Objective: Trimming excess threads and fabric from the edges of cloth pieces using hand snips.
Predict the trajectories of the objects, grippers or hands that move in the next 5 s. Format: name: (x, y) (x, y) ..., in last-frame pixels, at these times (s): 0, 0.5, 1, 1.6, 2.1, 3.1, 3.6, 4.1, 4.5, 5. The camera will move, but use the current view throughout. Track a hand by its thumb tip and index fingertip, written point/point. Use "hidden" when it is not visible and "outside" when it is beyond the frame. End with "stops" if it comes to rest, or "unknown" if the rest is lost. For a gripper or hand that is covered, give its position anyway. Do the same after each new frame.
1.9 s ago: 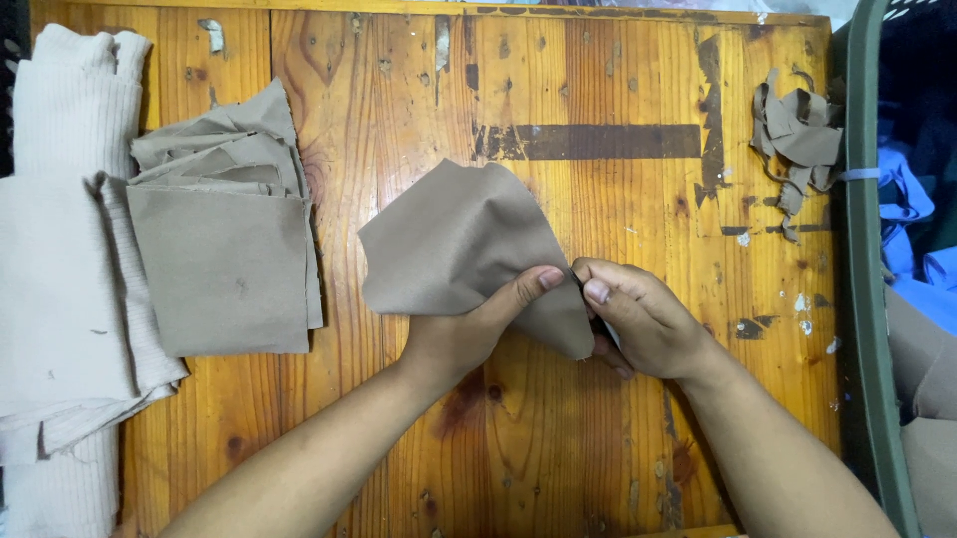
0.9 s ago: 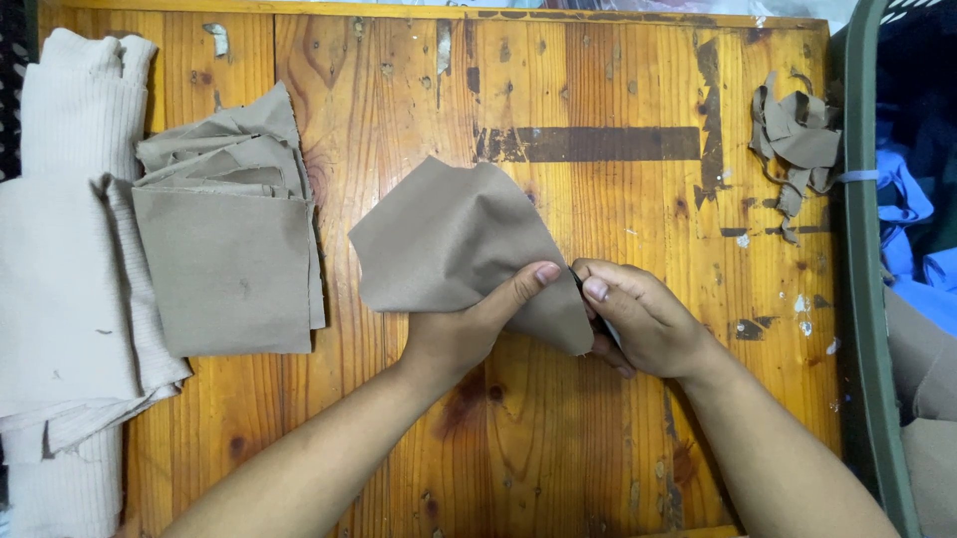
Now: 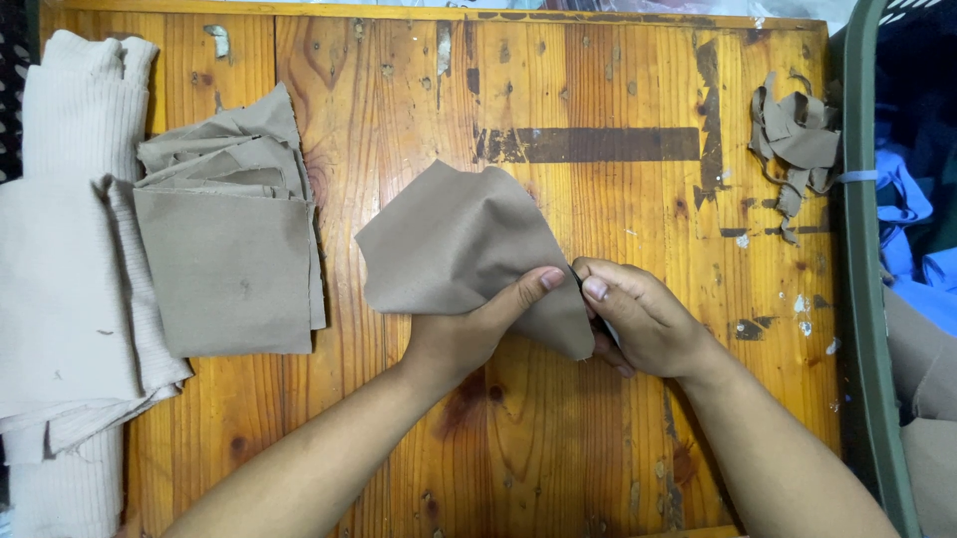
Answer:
left hand: (572, 271)/(533, 249) (571, 272)/(534, 250) (576, 278)/(541, 254) (570, 278)/(535, 251) (559, 270)/(535, 246) (553, 270)/(532, 248) (559, 266)/(538, 245) (556, 270)/(533, 251) (568, 277)/(532, 255) (576, 279)/(538, 254)

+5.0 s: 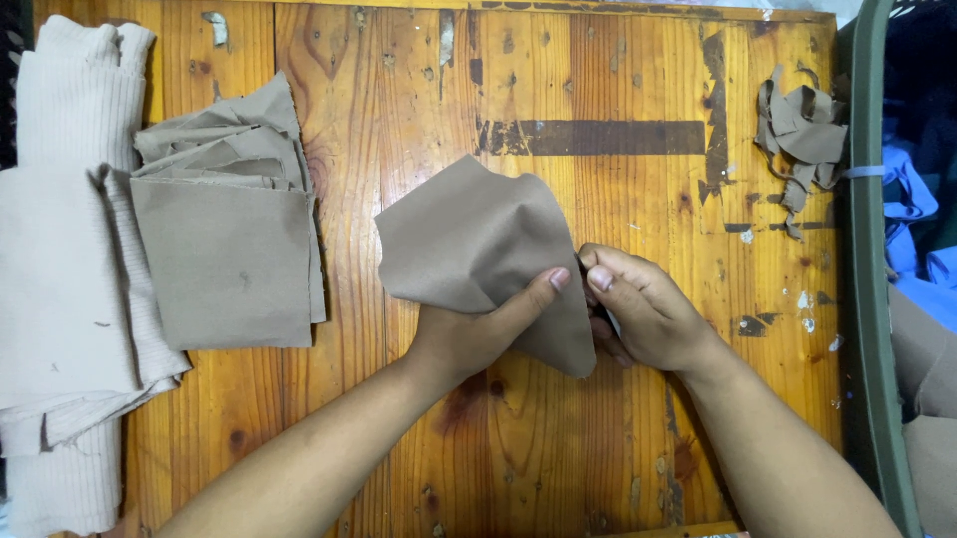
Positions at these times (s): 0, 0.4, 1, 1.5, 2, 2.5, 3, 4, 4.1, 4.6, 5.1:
taupe cloth piece: (487, 253) (488, 253) (488, 252) (489, 252) (490, 252) (491, 254) (492, 255) (503, 260) (505, 258) (509, 259) (503, 243)
black thread snips: (597, 293) (598, 292) (597, 289) (598, 286) (598, 287) (598, 285) (599, 282) (659, 231) (666, 233) (626, 259) (672, 228)
left hand: (580, 273)/(540, 248) (579, 273)/(542, 248) (583, 273)/(544, 254) (584, 275)/(546, 255) (583, 275)/(544, 250) (590, 279)/(551, 255) (588, 279)/(556, 255) (581, 284)/(554, 257) (580, 284)/(555, 257) (587, 285)/(568, 250) (567, 278)/(537, 217)
right hand: (593, 270)/(582, 305) (596, 269)/(584, 303) (598, 269)/(585, 303) (597, 261)/(584, 302) (596, 263)/(581, 303) (600, 258)/(587, 296) (602, 257)/(587, 298) (629, 220)/(614, 228) (642, 211)/(619, 231) (581, 266)/(581, 269) (620, 231)/(620, 222)

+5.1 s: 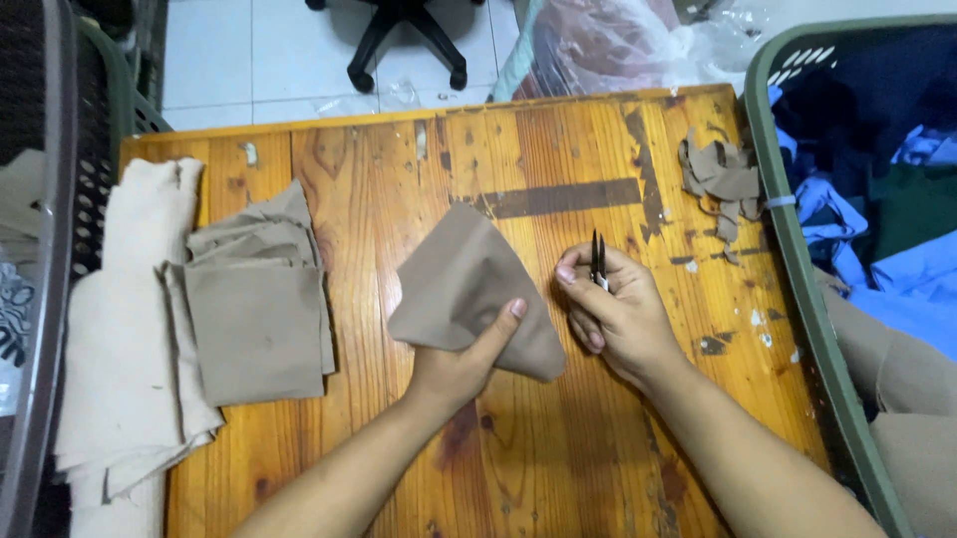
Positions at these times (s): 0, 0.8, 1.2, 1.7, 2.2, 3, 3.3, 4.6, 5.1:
taupe cloth piece: (470, 293) (472, 294) (460, 291) (455, 287) (435, 281) (435, 282) (435, 282) (436, 283) (455, 282)
black thread snips: (600, 266) (585, 285) (578, 286) (576, 288) (556, 300) (539, 311) (541, 313) (540, 311) (567, 296)
left hand: (523, 316)/(497, 270) (521, 308)/(500, 278) (535, 315)/(500, 272) (524, 317)/(493, 281) (512, 306)/(480, 272) (515, 305)/(490, 275) (513, 306)/(491, 278) (515, 304)/(494, 275) (518, 315)/(516, 280)
right hand: (560, 273)/(559, 266) (545, 298)/(542, 294) (540, 295)/(536, 293) (542, 294)/(536, 292) (554, 286)/(527, 300) (535, 289)/(512, 320) (537, 293)/(520, 326) (534, 298)/(523, 330) (528, 308)/(528, 294)

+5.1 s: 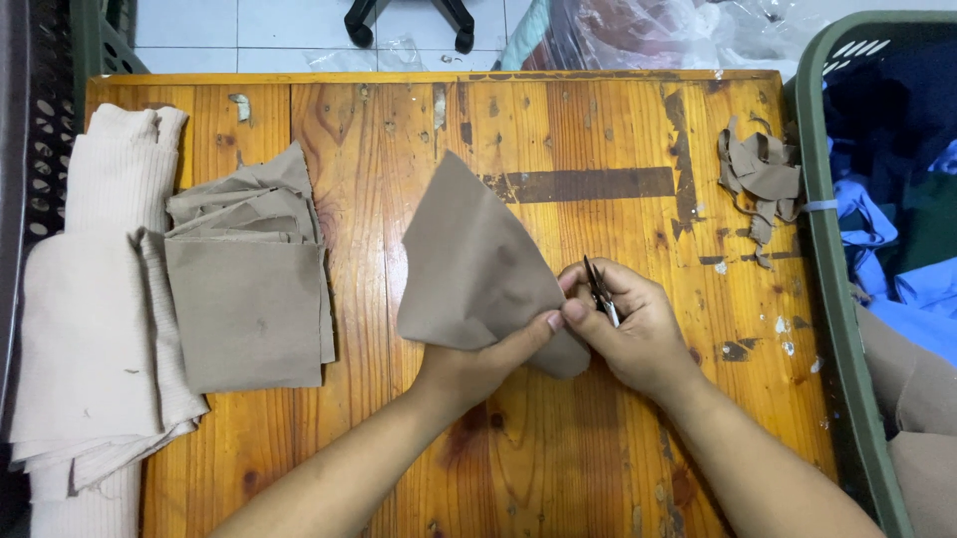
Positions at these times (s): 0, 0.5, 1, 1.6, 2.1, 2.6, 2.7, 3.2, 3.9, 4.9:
taupe cloth piece: (478, 269) (508, 281) (514, 307) (488, 304) (476, 302) (472, 302) (470, 303) (467, 304) (468, 304) (477, 299)
black thread snips: (601, 293) (609, 308) (614, 311) (608, 305) (587, 300) stops
left hand: (556, 315)/(542, 270) (480, 303)/(485, 240) (539, 309)/(555, 264) (566, 306)/(542, 250) (576, 315)/(561, 276) (579, 315)/(560, 278) (579, 314)/(560, 277) stops
right hand: (558, 303)/(556, 287) (576, 329)/(578, 327) (583, 328)/(588, 328) (608, 299)/(569, 309) (598, 278)/(558, 278) (567, 301)/(545, 293) stops

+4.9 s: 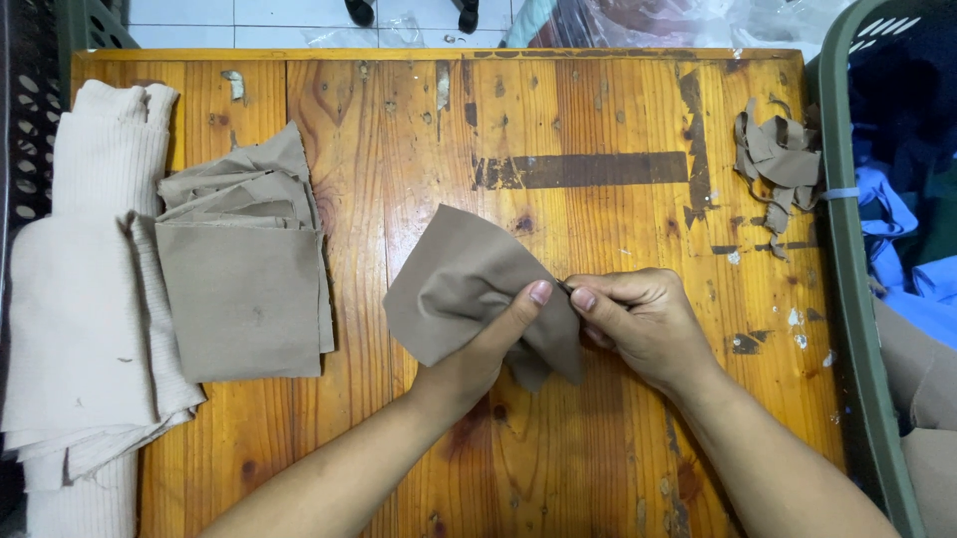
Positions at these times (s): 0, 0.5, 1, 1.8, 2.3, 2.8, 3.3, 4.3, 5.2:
taupe cloth piece: (480, 293) (482, 294) (486, 296) (486, 300) (487, 300) (488, 299) (512, 312) (533, 323) (536, 333)
black thread snips: (588, 297) (587, 297) (588, 297) (587, 297) (588, 296) (588, 295) (601, 300) (615, 295) (586, 283)
left hand: (582, 305)/(559, 271) (581, 303)/(559, 273) (580, 302)/(558, 272) (582, 302)/(557, 274) (580, 303)/(556, 276) (580, 300)/(554, 276) (546, 317)/(543, 273) (496, 254)/(492, 214) (543, 292)/(513, 274)
right hand: (574, 294)/(553, 282) (577, 293)/(557, 282) (577, 292)/(556, 281) (578, 293)/(557, 279) (580, 291)/(559, 277) (582, 288)/(561, 280) (568, 314)/(571, 306) (588, 326)/(593, 320) (586, 281)/(574, 265)

